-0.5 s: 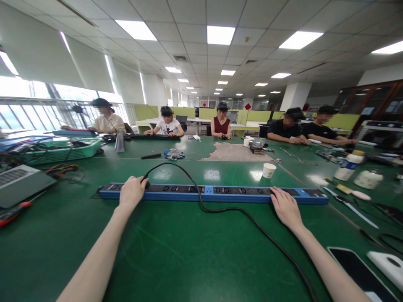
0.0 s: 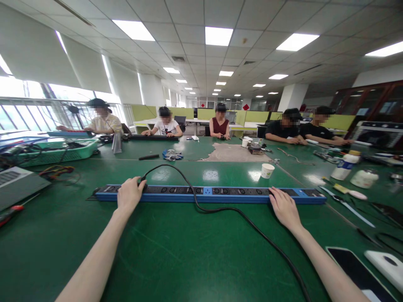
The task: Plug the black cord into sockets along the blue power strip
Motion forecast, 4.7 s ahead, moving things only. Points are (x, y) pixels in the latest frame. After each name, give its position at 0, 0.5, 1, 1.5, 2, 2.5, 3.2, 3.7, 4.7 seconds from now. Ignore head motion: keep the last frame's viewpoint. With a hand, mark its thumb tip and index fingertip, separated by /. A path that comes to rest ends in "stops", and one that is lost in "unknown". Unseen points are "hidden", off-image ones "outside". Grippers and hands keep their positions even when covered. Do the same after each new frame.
left hand: (146, 181)/(142, 179) (150, 183)/(147, 182) (149, 183)/(145, 182) (148, 182)/(146, 182) (148, 179)/(145, 178) (154, 181)/(151, 182) (154, 180)/(150, 181) (157, 181)/(153, 180) (159, 182)/(153, 183)

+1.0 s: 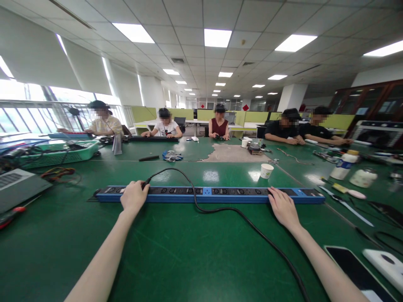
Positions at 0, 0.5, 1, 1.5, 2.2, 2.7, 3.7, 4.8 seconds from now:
left hand: (149, 184)/(145, 183) (148, 183)/(146, 183) (147, 180)/(146, 180) (154, 182)/(151, 183) (154, 181)/(150, 183) (157, 182)/(152, 182) (159, 183)/(153, 184) (180, 185)/(175, 186)

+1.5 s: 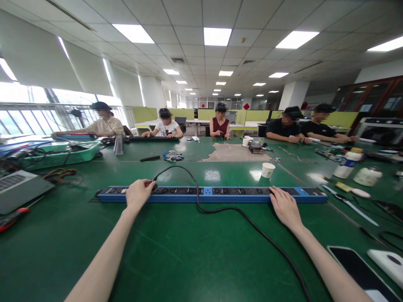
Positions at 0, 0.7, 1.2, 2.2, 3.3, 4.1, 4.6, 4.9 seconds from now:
left hand: (154, 182)/(152, 183) (155, 181)/(150, 182) (157, 182)/(153, 181) (159, 183)/(154, 184) (181, 184)/(175, 186) (164, 179)/(170, 175) (176, 183)/(175, 182) (177, 189)/(176, 186)

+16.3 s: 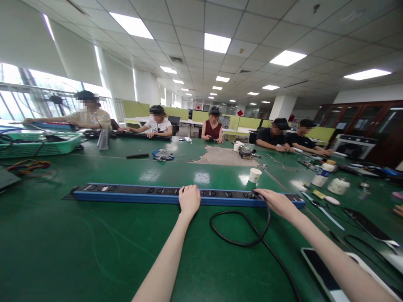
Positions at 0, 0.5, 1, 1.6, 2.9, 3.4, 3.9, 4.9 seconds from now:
black power cord with plug: (214, 228) (211, 229) (210, 228) (214, 222) (219, 222) (228, 223) stops
right hand: (264, 198)/(255, 191) (273, 206)/(254, 195) (255, 194)/(255, 193) (278, 180)/(273, 178) (280, 197)/(279, 194) (290, 189)/(291, 188) (288, 195)/(288, 195) (290, 184)/(289, 183)

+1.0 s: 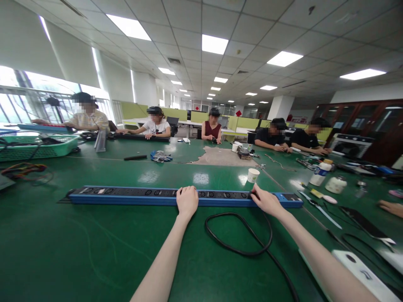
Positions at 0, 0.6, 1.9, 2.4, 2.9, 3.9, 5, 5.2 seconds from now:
black power cord with plug: (208, 230) (212, 224) (217, 223) (226, 225) stops
right hand: (253, 195)/(253, 194) (275, 180)/(270, 179) (277, 197)/(277, 194) (287, 189)/(288, 189) (285, 195)/(286, 195) (287, 184)/(286, 183) unknown

